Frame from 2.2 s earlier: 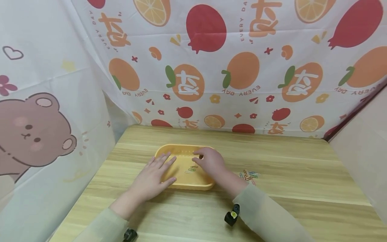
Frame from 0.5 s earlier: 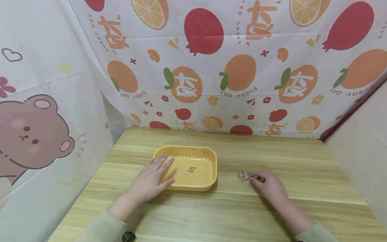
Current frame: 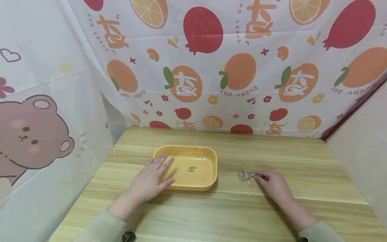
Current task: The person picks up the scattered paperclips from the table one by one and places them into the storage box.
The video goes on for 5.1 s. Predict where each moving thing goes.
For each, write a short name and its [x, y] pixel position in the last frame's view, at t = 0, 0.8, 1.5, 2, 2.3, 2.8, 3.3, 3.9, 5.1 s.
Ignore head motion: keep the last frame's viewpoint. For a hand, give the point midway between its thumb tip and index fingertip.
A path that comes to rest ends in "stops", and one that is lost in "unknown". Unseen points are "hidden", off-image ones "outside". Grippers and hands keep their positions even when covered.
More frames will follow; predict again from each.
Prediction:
white paperclip: hidden hidden hidden hidden [254, 174] [252, 170] [248, 167] [234, 163] [199, 161]
right hand: [245, 177] [246, 174] [246, 175] [246, 175] [246, 175] [245, 172] [240, 169] [225, 164] [190, 163]

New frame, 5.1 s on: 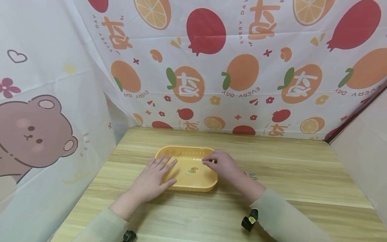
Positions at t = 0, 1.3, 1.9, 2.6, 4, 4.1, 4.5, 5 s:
right hand: [192, 164] [187, 167] [187, 166] [183, 159] [230, 166] [234, 167] [244, 172] [246, 177]

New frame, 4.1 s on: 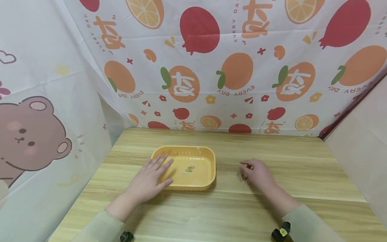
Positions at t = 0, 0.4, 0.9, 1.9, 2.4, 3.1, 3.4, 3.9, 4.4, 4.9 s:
green paperclip: hidden hidden hidden [248, 175] [249, 175] [249, 173] [248, 170] [243, 164] [229, 159] [211, 156]
right hand: [230, 166] [241, 170] [242, 175] [242, 178] [242, 178] [242, 175] [241, 172] [234, 167] [220, 161] [202, 158]

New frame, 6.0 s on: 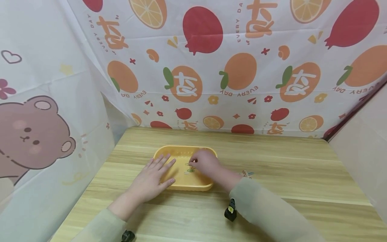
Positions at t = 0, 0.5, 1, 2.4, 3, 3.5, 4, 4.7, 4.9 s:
right hand: [179, 166] [177, 168] [179, 165] [179, 158] [192, 153] [214, 157] [238, 165] [241, 173] [242, 173]

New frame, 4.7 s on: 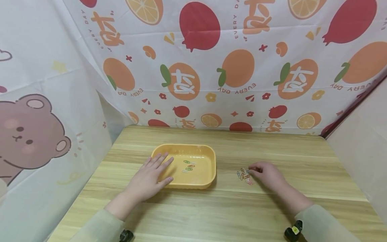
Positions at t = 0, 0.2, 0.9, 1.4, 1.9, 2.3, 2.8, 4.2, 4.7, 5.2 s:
blue paperclip: [248, 171] [248, 171] [248, 171] [248, 171] [248, 170] [248, 169] [246, 167] [218, 158] [204, 157] [192, 160]
right hand: [239, 171] [240, 171] [239, 171] [239, 172] [239, 172] [240, 171] [237, 168] [209, 159] [194, 160] [183, 162]

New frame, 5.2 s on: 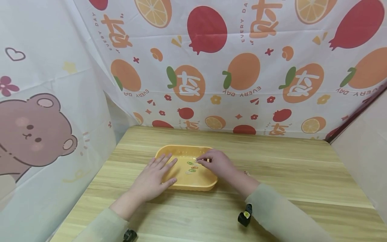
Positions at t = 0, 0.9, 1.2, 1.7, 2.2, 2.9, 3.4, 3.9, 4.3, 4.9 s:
blue paperclip: [196, 161] [186, 162] [186, 164] [188, 166] stops
right hand: [187, 163] [176, 164] [176, 166] [180, 168] [179, 168] [178, 166] [178, 164] [181, 160] [184, 159] [203, 160]

